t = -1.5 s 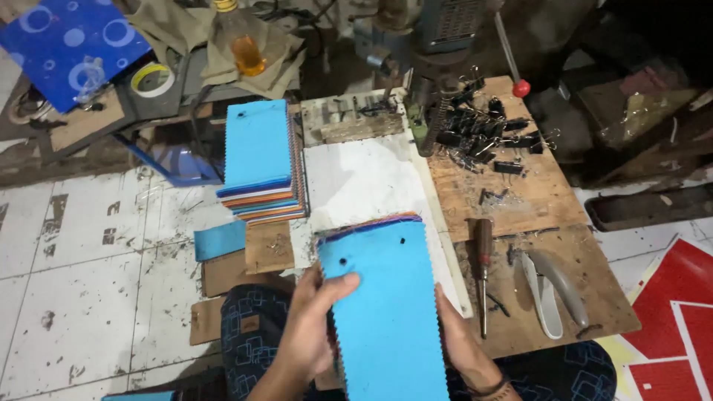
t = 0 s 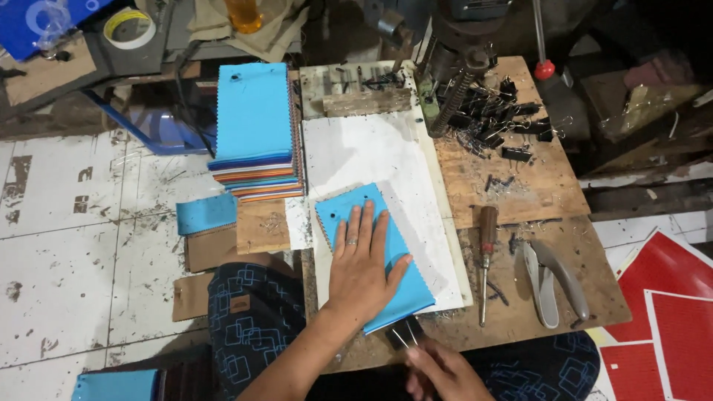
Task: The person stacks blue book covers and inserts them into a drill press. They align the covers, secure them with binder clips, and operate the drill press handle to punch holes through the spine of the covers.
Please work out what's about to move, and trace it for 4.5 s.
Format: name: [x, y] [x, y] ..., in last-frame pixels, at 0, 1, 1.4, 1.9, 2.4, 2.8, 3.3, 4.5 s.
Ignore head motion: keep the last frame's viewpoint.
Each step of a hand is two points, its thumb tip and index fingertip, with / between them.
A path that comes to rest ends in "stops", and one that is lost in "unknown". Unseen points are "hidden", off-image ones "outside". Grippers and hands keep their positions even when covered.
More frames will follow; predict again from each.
blue fabric swatch bundle with punched holes: [373, 258] [367, 276] [363, 304] [346, 325] [359, 323] [372, 324] [373, 319] [370, 290]
black binder clip: [404, 332] [475, 265] stops
left hand: [410, 257]/[385, 211] [350, 278]/[336, 266] [351, 289]/[313, 274] [334, 310]/[291, 318] [342, 321]/[325, 291] [351, 330]/[329, 286] [357, 324]/[336, 284] [352, 272]/[333, 258]
right hand: [410, 348]/[405, 368] [382, 306]/[394, 294] [387, 327]/[385, 337] [379, 323]/[385, 308] [385, 336]/[407, 297] [398, 342]/[422, 299] [398, 335]/[422, 295] [392, 311]/[409, 277]

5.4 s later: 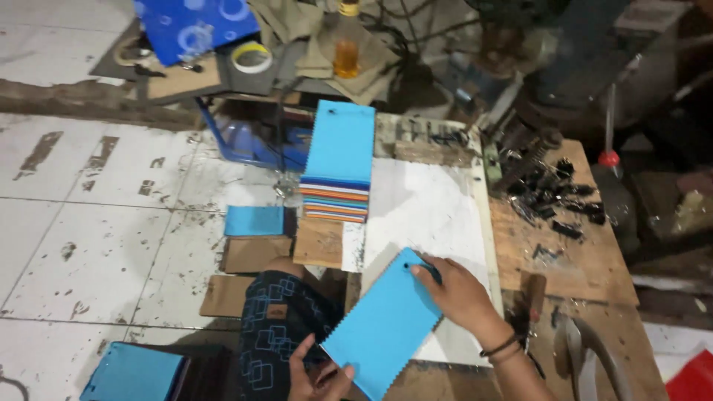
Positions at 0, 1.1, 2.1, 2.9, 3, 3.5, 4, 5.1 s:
blue fabric swatch bundle with punched holes: [384, 323] [343, 115] [339, 141] [336, 131] stops
blue fabric swatch bundle: [255, 221] [255, 221] [255, 221] [255, 221] [255, 221] [251, 225] [256, 225] [197, 209]
left hand: [349, 362]/[311, 340] [335, 176]/[321, 193] [340, 194]/[328, 205] [158, 264]/[153, 267] [161, 265]/[158, 269] [216, 239]/[210, 241] [224, 241]/[225, 232] [200, 220]/[190, 195]
right hand: [416, 269]/[422, 255] [321, 55]/[332, 33] [323, 87]/[330, 89] [150, 162]/[145, 160] [194, 183]/[194, 180] [278, 217]/[286, 222] [274, 227]/[289, 233] [190, 201]/[187, 195]

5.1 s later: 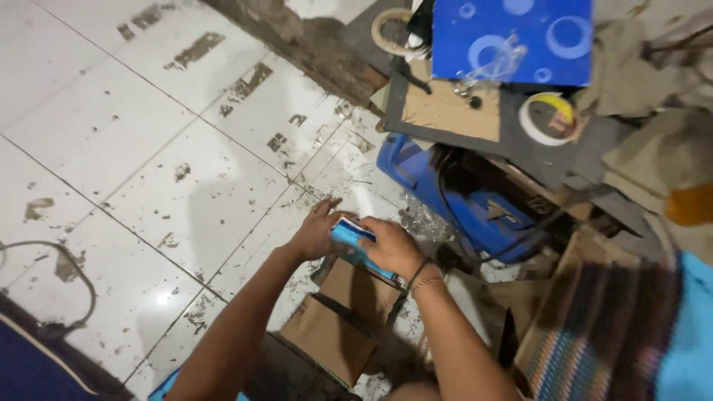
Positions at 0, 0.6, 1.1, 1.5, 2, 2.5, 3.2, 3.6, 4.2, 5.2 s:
blue fabric swatch bundle: [356, 242] outside outside outside outside outside outside outside outside outside
left hand: [351, 253]/[352, 216] outside outside outside outside outside outside outside outside outside
right hand: [362, 241]/[358, 226] outside outside outside outside outside outside outside outside outside

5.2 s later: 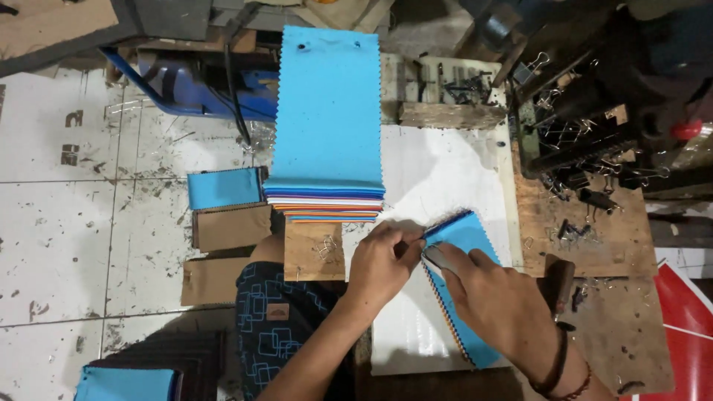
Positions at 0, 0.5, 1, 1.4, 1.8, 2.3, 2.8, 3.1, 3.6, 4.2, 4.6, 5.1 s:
blue fabric swatch bundle: [466, 284] [469, 284] [469, 280] [466, 283] [469, 285] [468, 285] [470, 278] [465, 275] [463, 275] [450, 269] [453, 259] [455, 263]
grey plier stapler: [439, 257] [437, 257] [434, 257] [438, 259] [437, 256] [434, 255] [431, 256] [430, 252] [428, 253] [543, 277] [602, 313] [606, 330]
left hand: [421, 243]/[414, 238] [421, 242]/[417, 235] [420, 242]/[422, 236] [420, 242]/[418, 238] [419, 241]/[415, 244] [417, 242]/[420, 240] [417, 238]/[418, 235] [410, 237]/[421, 237] [414, 238]/[419, 235] [416, 239]/[414, 233] [444, 230]/[439, 211] [463, 366]/[462, 330]
right hand: [450, 275]/[441, 247] [448, 274]/[440, 247] [441, 281]/[437, 246] [450, 276]/[442, 249] [447, 277]/[439, 243] [442, 268]/[435, 245] [441, 280]/[439, 244] [438, 271]/[435, 239] [442, 277]/[438, 243] [560, 290]/[560, 259] [622, 313]/[623, 296] [496, 337]/[507, 288]

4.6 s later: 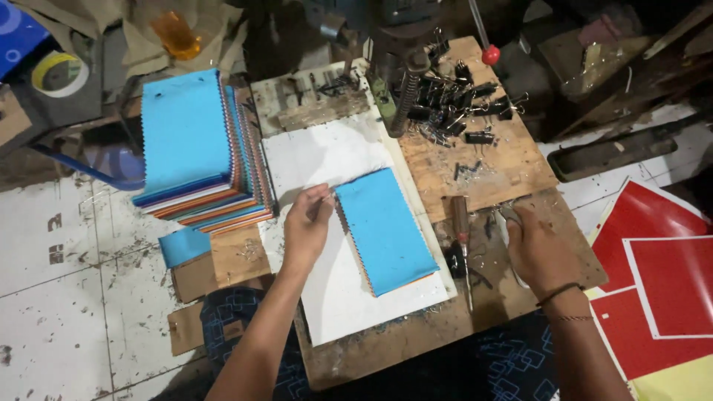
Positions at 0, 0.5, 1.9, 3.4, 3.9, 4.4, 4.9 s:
blue fabric swatch bundle: [384, 231] [380, 232] [374, 242] [403, 217] [413, 181] stops
grey plier stapler: [513, 232] [526, 248] stops
left hand: [330, 200]/[327, 187] [380, 310]/[373, 280] [359, 311]/[353, 297] [380, 291]/[378, 275] [332, 318]/[327, 293] [177, 342]/[167, 338] [207, 321]/[162, 311]
right hand: [512, 223]/[517, 209] [392, 273]/[400, 232] [352, 237]/[349, 201] [415, 237]/[406, 214] [392, 222]/[390, 198] [168, 311]/[180, 299] [197, 256]/[216, 256]

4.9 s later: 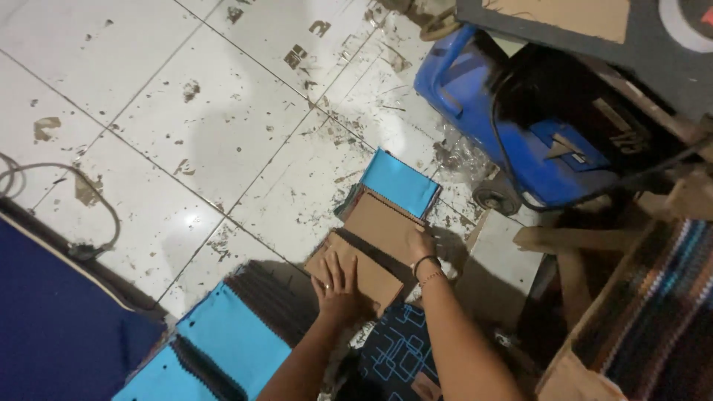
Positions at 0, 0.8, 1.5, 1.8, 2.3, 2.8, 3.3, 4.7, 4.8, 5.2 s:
tan fabric swatch bundle: [384, 226] [377, 233] [391, 256] outside outside outside outside outside outside outside
left hand: [378, 310]/[356, 256] [384, 307]/[353, 261] [348, 268]/[339, 256] outside/[389, 312] outside outside outside outside outside outside
right hand: [412, 228]/[413, 234] [398, 242]/[432, 254] [403, 268]/[419, 248] outside outside outside outside outside outside outside

